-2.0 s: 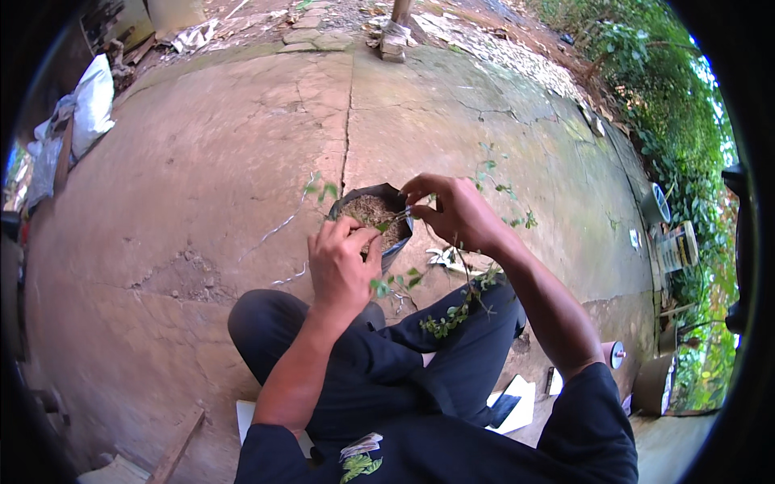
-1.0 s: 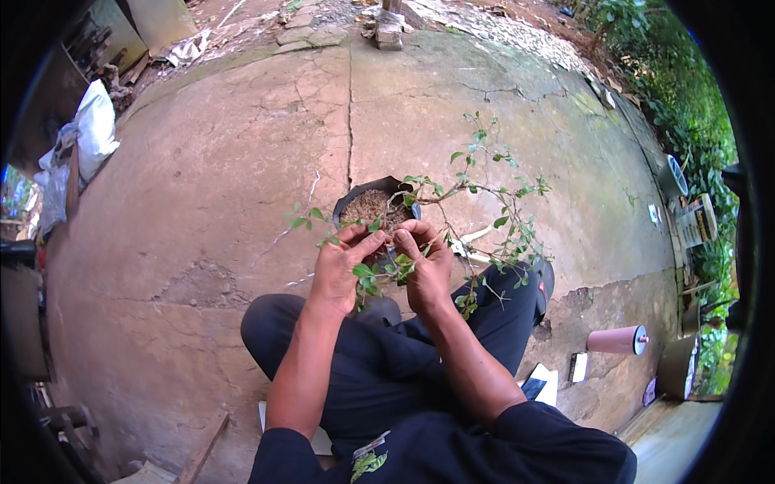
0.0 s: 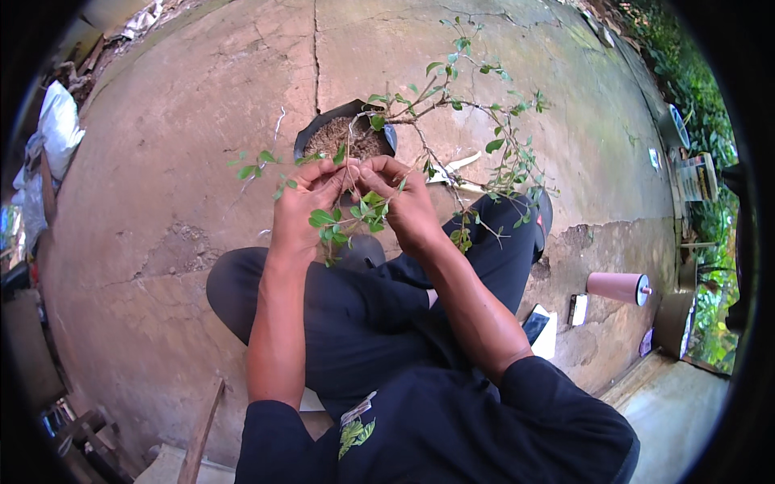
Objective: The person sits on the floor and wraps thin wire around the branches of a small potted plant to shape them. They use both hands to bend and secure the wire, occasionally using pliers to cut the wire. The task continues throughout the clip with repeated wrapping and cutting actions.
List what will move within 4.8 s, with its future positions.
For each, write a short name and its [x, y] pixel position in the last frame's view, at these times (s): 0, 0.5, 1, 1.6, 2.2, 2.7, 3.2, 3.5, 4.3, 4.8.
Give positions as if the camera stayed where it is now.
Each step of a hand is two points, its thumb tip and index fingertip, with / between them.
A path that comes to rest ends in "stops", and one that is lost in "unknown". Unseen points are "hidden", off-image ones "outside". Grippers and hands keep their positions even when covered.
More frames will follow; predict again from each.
cream-handled pruning shears: [448, 174] [448, 174] [450, 172] [446, 171] [447, 154] stops
short thin silver wire: [354, 169] [341, 184] [338, 163] [335, 156] [329, 149] hidden hidden hidden hidden hidden
left hand: [348, 169]/[352, 159] [343, 170]/[345, 168] [344, 164]/[343, 161] [336, 162]/[339, 158] [325, 154]/[325, 148] [289, 175]/[288, 174] [256, 241]/[260, 242] [280, 277]/[282, 276] [371, 267]/[368, 266] [380, 266]/[374, 263]
right hand: [360, 168]/[356, 176] [360, 189]/[350, 196] [448, 183]/[450, 183] [453, 169]/[455, 159] [451, 176]/[460, 146] [565, 207]/[566, 190] [572, 213]/[571, 199] [529, 234]/[523, 227] [419, 304]/[418, 282] [486, 261]/[492, 242]

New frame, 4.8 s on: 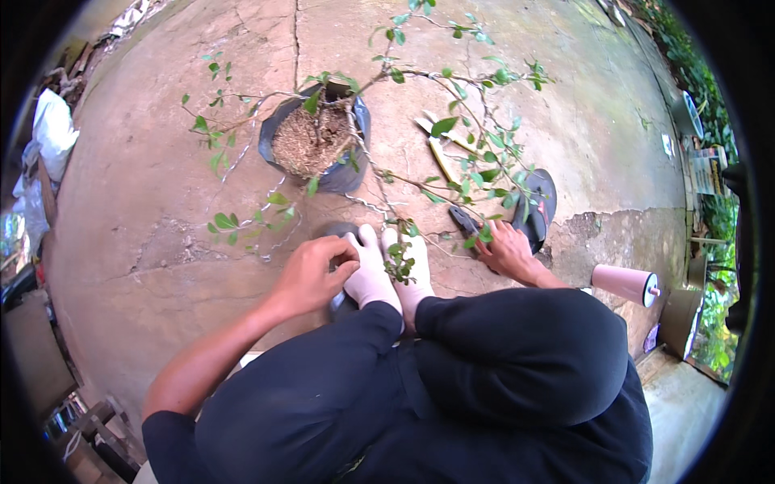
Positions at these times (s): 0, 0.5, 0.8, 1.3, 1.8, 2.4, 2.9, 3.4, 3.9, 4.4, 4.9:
orange-handled pliers: [472, 230] [423, 220] [371, 228] [368, 215] [336, 239] [338, 236] [347, 205] [340, 212] [334, 217] [342, 217] [352, 211]
short thin silver wire: hidden [373, 223] [332, 199] [332, 187] [308, 212] [312, 203] [303, 177] [307, 183] [310, 188] stops
left hand: [354, 261]/[348, 258] [368, 232]/[366, 224] [329, 202]/[330, 196] [322, 193]/[324, 185] [298, 220]/[299, 208] [307, 216]/[305, 204] [297, 180]/[301, 178] [298, 184]/[301, 180] [301, 193]/[303, 184] [307, 193]/[309, 188] [313, 197]/[314, 196]
right hand: [481, 250]/[488, 229] [438, 237]/[446, 249] [395, 247]/[394, 252] [381, 245]/[379, 252] [356, 260]/[353, 265] [354, 253]/[352, 266] [369, 232]/[371, 216] [358, 238]/[352, 243] [351, 243]/[345, 255] [353, 231]/[362, 259] [370, 230]/[377, 223]

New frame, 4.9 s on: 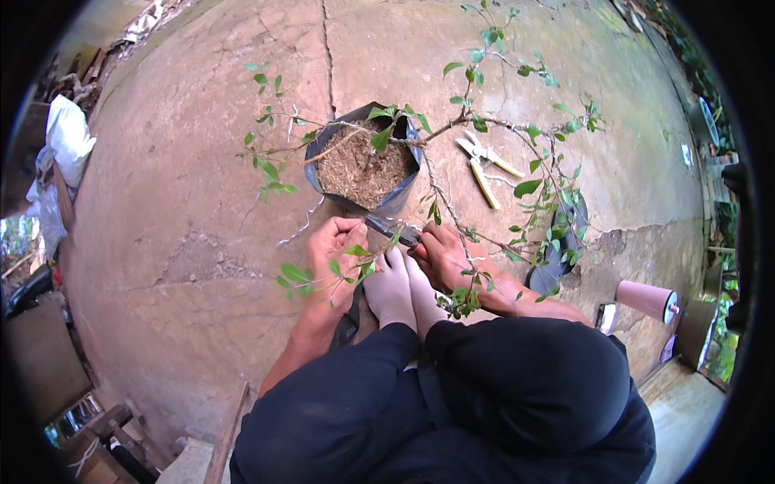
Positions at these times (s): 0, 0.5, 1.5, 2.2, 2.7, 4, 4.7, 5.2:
orange-handled pliers: [404, 241] [403, 257] [409, 254] [405, 246] [406, 255] [464, 247] hidden hidden
short thin silver wire: [364, 221] [357, 220] [366, 226] [364, 220] [363, 227] [375, 226] [348, 150] [373, 190]
left hand: [366, 227]/[364, 224] [352, 223]/[349, 220] [362, 230]/[358, 226] [358, 229]/[353, 228] [356, 230]/[353, 226] [375, 234]/[371, 226] [330, 154]/[343, 158] [362, 193]/[360, 182]
right hand: [417, 256]/[424, 249] [414, 273]/[402, 287] [413, 270]/[425, 275] [411, 267]/[411, 268] [413, 273]/[418, 274] [452, 250]/[457, 241] [402, 192]/[395, 194] [391, 195]/[381, 210]

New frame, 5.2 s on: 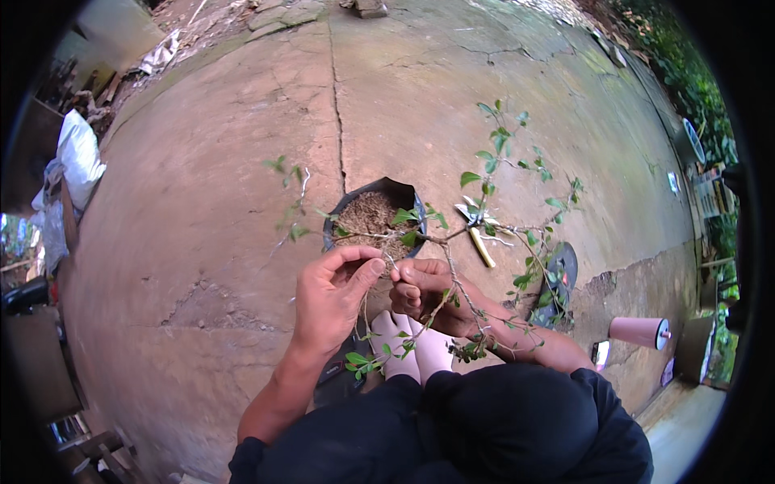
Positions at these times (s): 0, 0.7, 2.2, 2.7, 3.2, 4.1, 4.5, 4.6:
short thin silver wire: [389, 261] [385, 262] [396, 266] [389, 262] [379, 276] [370, 276] [372, 271] [371, 267]
left hand: [380, 265]/[377, 255] [369, 268]/[369, 256] [354, 253]/[348, 236] [371, 269]/[369, 258] [366, 285]/[359, 272] [357, 285]/[348, 266] [355, 281]/[349, 270] [354, 279]/[346, 266]
right hand: [404, 266]/[395, 279] [407, 262]/[395, 263] [414, 260]/[406, 260] [402, 266]/[402, 260] [392, 280]/[393, 272] [388, 278]/[380, 269] [392, 274]/[385, 266] [393, 274]/[382, 265]

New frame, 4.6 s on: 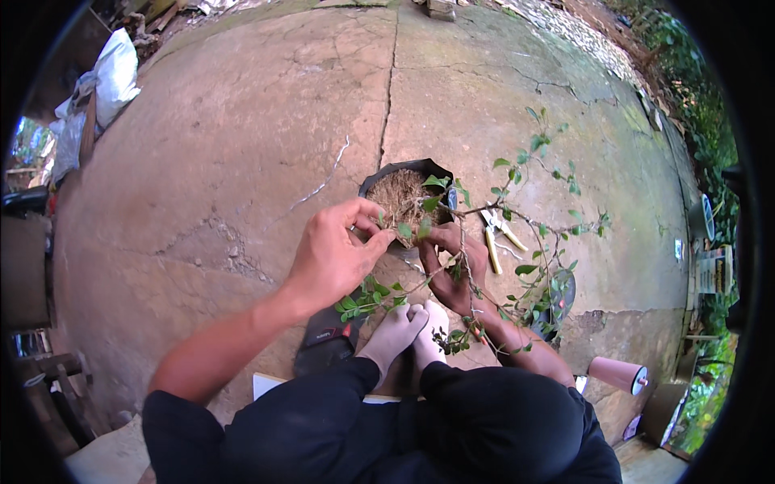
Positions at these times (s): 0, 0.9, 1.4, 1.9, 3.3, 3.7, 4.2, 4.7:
short thin silver wire: [406, 230] [404, 233] [401, 234] [390, 235] [394, 236] stops
left hand: [387, 236]/[381, 223] [386, 240]/[381, 226] [388, 236]/[381, 227] [380, 237]/[381, 231] [385, 232]/[388, 240] [390, 235]/[392, 241] [391, 235]/[390, 240] [390, 239]/[386, 230]
right hand: [422, 243]/[417, 230] [420, 239]/[413, 224] [419, 249]/[409, 229] [408, 251]/[403, 236] [399, 255]/[401, 239] [404, 263]/[407, 239] [406, 259]/[408, 240] [407, 237]/[406, 233]

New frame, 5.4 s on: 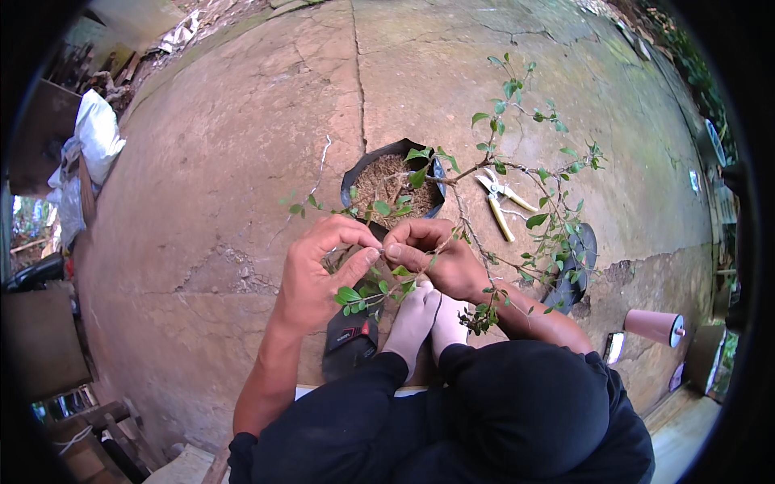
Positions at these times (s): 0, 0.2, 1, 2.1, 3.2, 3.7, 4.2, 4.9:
short thin silver wire: [381, 249] [377, 258] [377, 263] [379, 249] [386, 254] [386, 256] [384, 224] [387, 202]
left hand: [373, 253]/[372, 247] [367, 263]/[367, 262] [372, 270]/[365, 268] [374, 249]/[375, 247] [380, 259]/[378, 258] [379, 261]/[377, 259] [335, 204]/[328, 185] [365, 192]/[360, 174]
right hand: [390, 254]/[386, 258] [392, 263]/[388, 259] [394, 265]/[387, 259] [385, 256]/[385, 247] [389, 256]/[387, 259] [390, 258]/[385, 259] [392, 224]/[389, 223] [402, 208]/[396, 207]

